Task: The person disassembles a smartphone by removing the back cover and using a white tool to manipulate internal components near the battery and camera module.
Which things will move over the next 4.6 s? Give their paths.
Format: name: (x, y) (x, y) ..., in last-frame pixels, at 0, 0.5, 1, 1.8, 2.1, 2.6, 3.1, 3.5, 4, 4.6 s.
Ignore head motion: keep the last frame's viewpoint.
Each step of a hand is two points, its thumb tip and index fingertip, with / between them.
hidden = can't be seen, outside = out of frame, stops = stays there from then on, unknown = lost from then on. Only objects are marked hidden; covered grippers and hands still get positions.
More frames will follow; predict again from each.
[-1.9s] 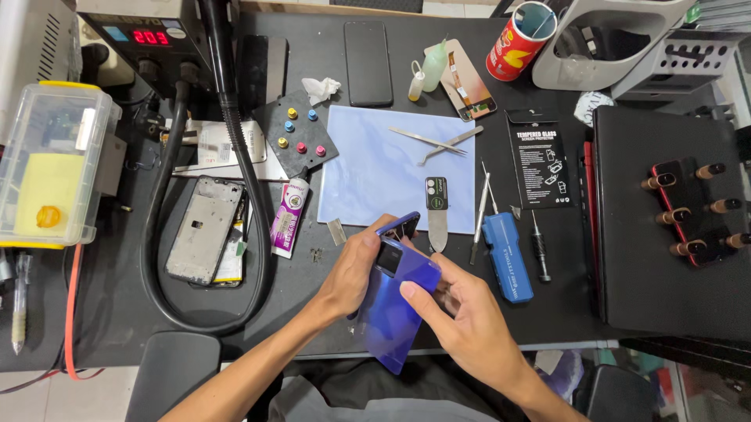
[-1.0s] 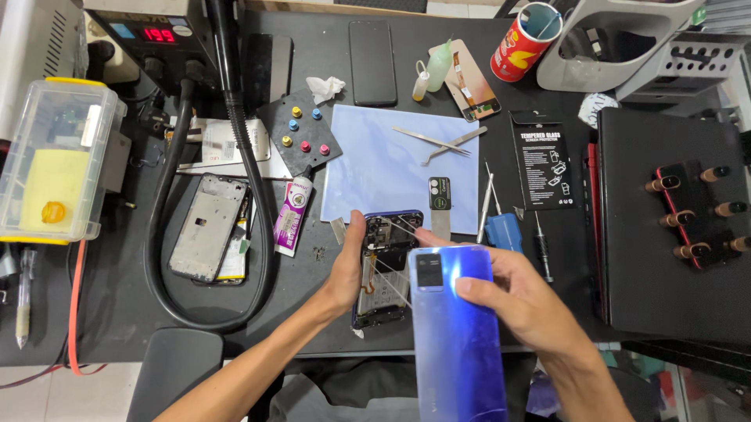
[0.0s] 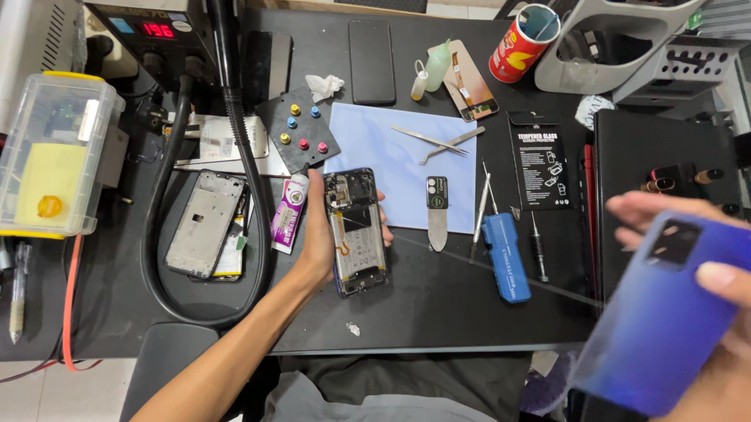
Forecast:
blue phone back cover: (667, 316) (600, 262) (548, 219) (492, 235) (492, 220) (465, 220) (458, 219) (429, 245) (415, 292) (408, 296)
opened smartphone body with exposed battery: (356, 231) (338, 211) (389, 251) (394, 244) (404, 244) (408, 244) (414, 239) stops
left hand: (308, 174)/(382, 198) (281, 159)/(358, 177) (363, 187)/(381, 211) (384, 227)/(368, 194) (385, 230)/(365, 186) (390, 236)/(374, 193) (405, 245)/(411, 231) (395, 235)/(397, 229) (413, 253)/(415, 257) (422, 255)/(428, 245)

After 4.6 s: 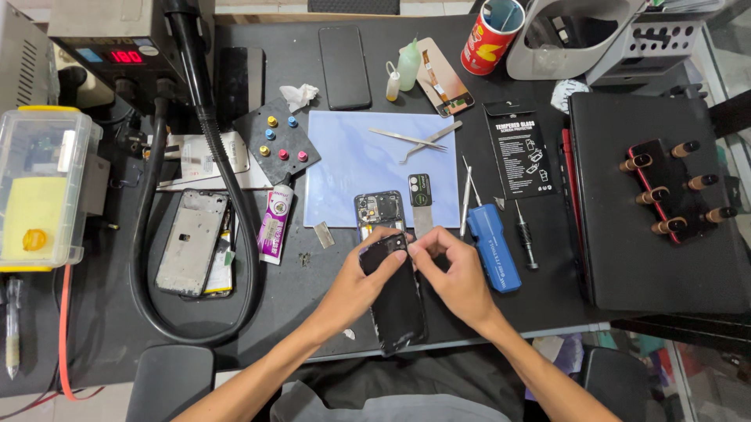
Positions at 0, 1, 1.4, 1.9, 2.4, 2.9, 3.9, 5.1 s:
blue phone back cover: (394, 295) (390, 293) (391, 301) (398, 310) (401, 312) (392, 305) (371, 274) (386, 294)
left hand: (404, 253)/(410, 242) (399, 253)/(412, 231) (403, 266)/(416, 233) (410, 283)/(419, 233) (401, 277)/(417, 233) (393, 269)/(410, 231) (367, 240)/(379, 200) (390, 262)/(408, 226)
right hand: (414, 249)/(417, 255) (417, 253)/(421, 248) (416, 256)/(414, 256) (412, 265)/(426, 263) (412, 265)/(426, 259) (418, 263)/(422, 261) (449, 221)/(457, 230) (408, 254)/(405, 249)

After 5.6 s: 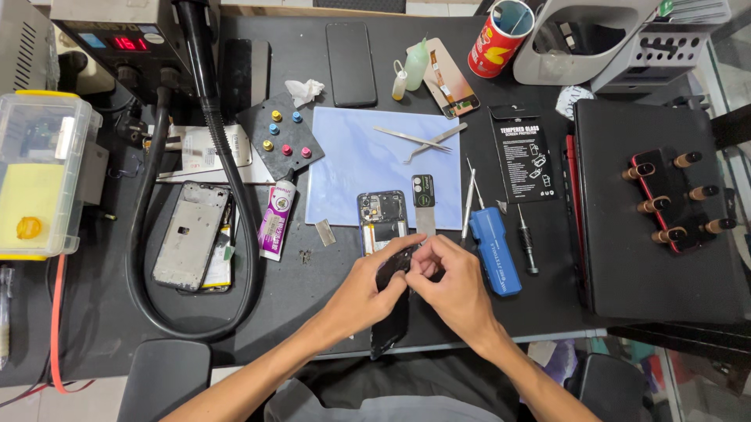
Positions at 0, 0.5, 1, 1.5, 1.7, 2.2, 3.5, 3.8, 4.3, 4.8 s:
blue phone back cover: (391, 305) (396, 304) (393, 301) (379, 286) (368, 271) (373, 278) (389, 276) (390, 281) (393, 238) (396, 220)
left hand: (403, 276)/(423, 236) (399, 272)/(424, 237) (397, 268)/(421, 237) (375, 245)/(395, 215) (363, 233)/(383, 202) (370, 241)/(392, 208) (396, 254)/(403, 232) (401, 261)/(410, 235) (359, 217)/(367, 192) (372, 224)/(386, 222)
right hand: (411, 272)/(420, 266) (412, 269)/(424, 267) (414, 268)/(425, 266) (410, 275)/(422, 270) (416, 273)/(428, 273) (428, 248)/(442, 247) (417, 251)/(411, 250) (418, 250)/(413, 239) (451, 225)/(445, 229) (439, 232)/(437, 232)

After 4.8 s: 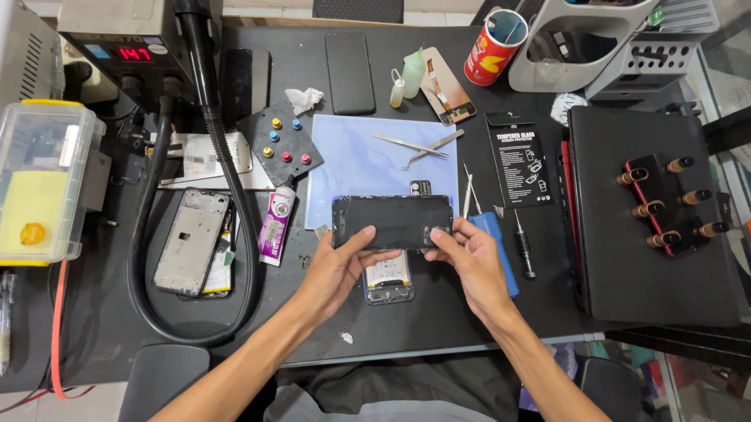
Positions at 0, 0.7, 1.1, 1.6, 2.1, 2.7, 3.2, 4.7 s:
blue phone back cover: (393, 223) (378, 220) (394, 238) (460, 223) (446, 222) stops
opened smartphone body with exposed battery: (385, 252) (385, 252) (385, 252) (385, 252) (380, 248) (382, 261) (392, 302) (386, 309)
left hand: (368, 227)/(382, 225) (364, 221)/(385, 220) (375, 262)/(414, 243) (349, 229)/(368, 192) (357, 244)/(346, 218) (379, 250)/(379, 232) (401, 287)/(414, 258) (401, 290)/(420, 259)
right hand: (435, 234)/(434, 234) (447, 222)/(418, 231) (441, 241)/(407, 235) (480, 214)/(492, 178) (399, 262)/(405, 230) (391, 268)/(394, 240) (409, 257)/(417, 235) (421, 253)/(428, 249)

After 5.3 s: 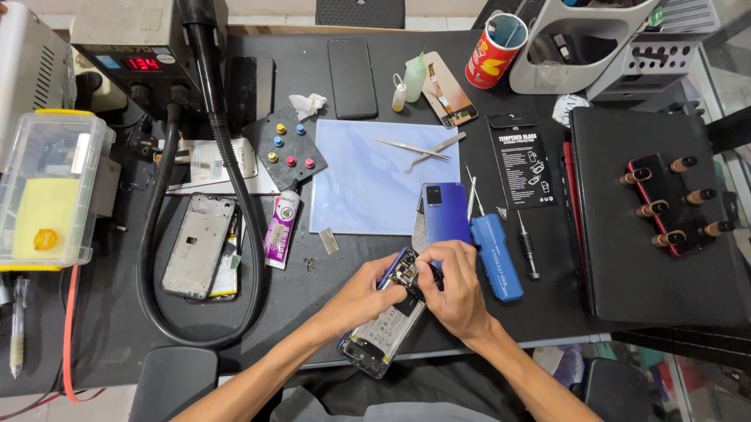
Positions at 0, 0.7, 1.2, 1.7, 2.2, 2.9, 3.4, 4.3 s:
opened smartphone body with exposed battery: (386, 312) (378, 290) (376, 284) (382, 296) stops
left hand: (403, 293)/(419, 266) (388, 268)/(398, 250) (383, 263)/(397, 243) (395, 280)/(411, 250) (400, 288)/(417, 258) (393, 280)/(411, 245) stops
right hand: (419, 263)/(425, 259) (421, 264)/(424, 263) (433, 239)/(442, 249) (414, 253)/(420, 238) (418, 250)/(418, 244) (420, 253)/(408, 241) stops

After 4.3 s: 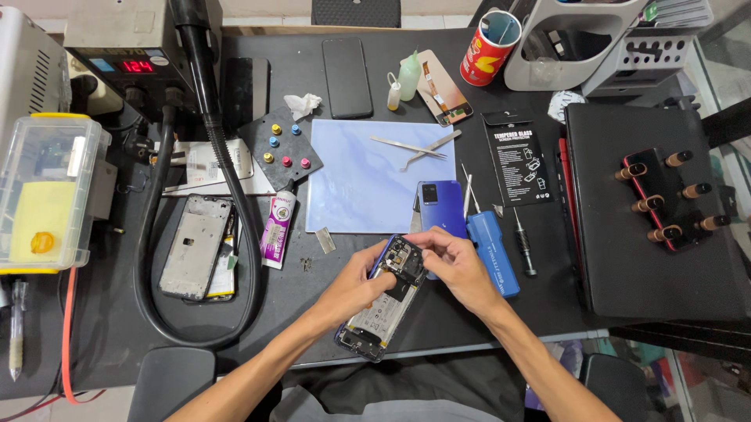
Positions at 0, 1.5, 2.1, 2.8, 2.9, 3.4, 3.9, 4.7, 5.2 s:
opened smartphone body with exposed battery: (383, 297) (383, 295) (380, 291) (383, 293) (381, 291) (384, 294) (382, 293) (393, 274) (399, 261)
left hand: (393, 280)/(411, 247) (393, 279)/(411, 248) (387, 273)/(404, 249) (387, 275)/(405, 247) (387, 274)/(404, 247) (389, 275)/(404, 254) (388, 274)/(403, 254) (392, 272)/(424, 248) (396, 291)/(405, 220)
right hand: (421, 254)/(404, 240) (422, 254)/(407, 242) (422, 249)/(404, 235) (422, 243)/(406, 237) (421, 241)/(408, 236) (423, 243)/(415, 246) (425, 244)/(412, 243) (445, 225)/(424, 223) (393, 278)/(411, 208)

